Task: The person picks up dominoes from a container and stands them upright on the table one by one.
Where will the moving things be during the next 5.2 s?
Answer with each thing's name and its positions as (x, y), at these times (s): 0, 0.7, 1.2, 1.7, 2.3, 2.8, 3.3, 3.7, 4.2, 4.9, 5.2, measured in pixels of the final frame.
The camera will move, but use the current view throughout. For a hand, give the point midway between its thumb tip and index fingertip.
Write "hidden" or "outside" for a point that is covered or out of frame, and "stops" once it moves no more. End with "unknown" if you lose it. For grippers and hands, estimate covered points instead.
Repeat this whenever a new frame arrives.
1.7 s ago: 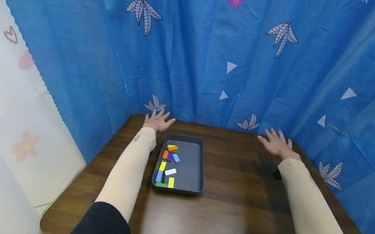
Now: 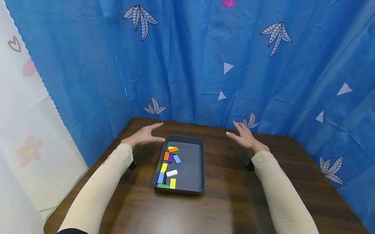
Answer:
orange domino: (173, 150) (173, 150) (173, 150) (173, 150) (173, 150) (174, 149) (174, 150) (174, 150) (174, 149) (177, 143) (180, 138)
left hand: (163, 132) (164, 147) (162, 153) (164, 157) (163, 162) (163, 163) unknown
right hand: (230, 128) (208, 131) (190, 135) (180, 141) (177, 147) (177, 149) (176, 151) (177, 151) (177, 150) (178, 142) (181, 137)

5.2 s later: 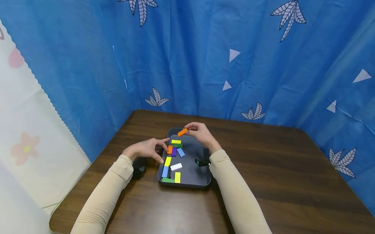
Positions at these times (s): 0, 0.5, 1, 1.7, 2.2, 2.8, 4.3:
orange domino: (183, 132) (195, 129) (208, 133) (215, 136) (217, 140) (220, 142) (220, 145)
right hand: (184, 131) (196, 126) (210, 131) (215, 134) (218, 138) (220, 141) (220, 143)

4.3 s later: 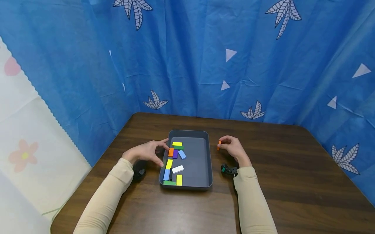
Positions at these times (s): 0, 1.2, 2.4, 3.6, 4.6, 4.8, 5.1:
right hand: (219, 144) (218, 133) (187, 135) (179, 150) (179, 155) stops

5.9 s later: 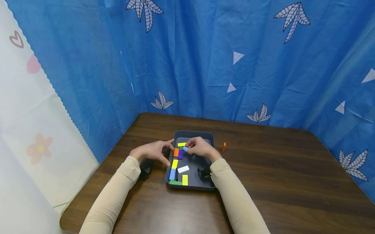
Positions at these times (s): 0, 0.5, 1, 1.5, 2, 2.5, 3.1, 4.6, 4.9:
light blue domino: (186, 150) (188, 141) (200, 135) (214, 133) (225, 133) (229, 134) (231, 136) (228, 145) (228, 146)
right hand: (186, 151) (188, 142) (199, 135) (213, 132) (224, 132) (229, 133) (231, 135) (228, 146) (228, 147)

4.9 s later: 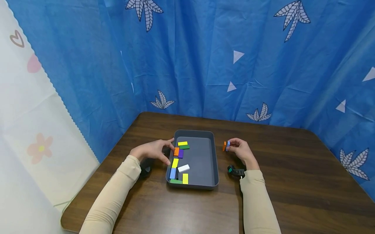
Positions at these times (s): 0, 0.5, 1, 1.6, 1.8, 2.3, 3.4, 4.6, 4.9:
right hand: (228, 146) (227, 147) (228, 148) (233, 142) (232, 137) (213, 130) (185, 140) (185, 146) (185, 145)

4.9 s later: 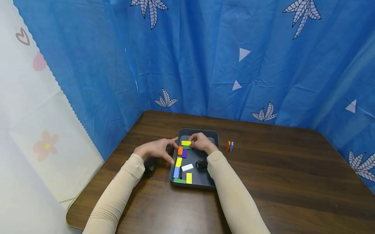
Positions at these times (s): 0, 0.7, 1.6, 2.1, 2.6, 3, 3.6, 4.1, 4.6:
yellow domino: (186, 143) (186, 142) (194, 138) (205, 135) (222, 135) (232, 134) (240, 140) (238, 145) (236, 147)
right hand: (188, 145) (189, 143) (195, 136) (205, 133) (222, 129) (233, 130) (240, 136) (237, 142) (236, 144)

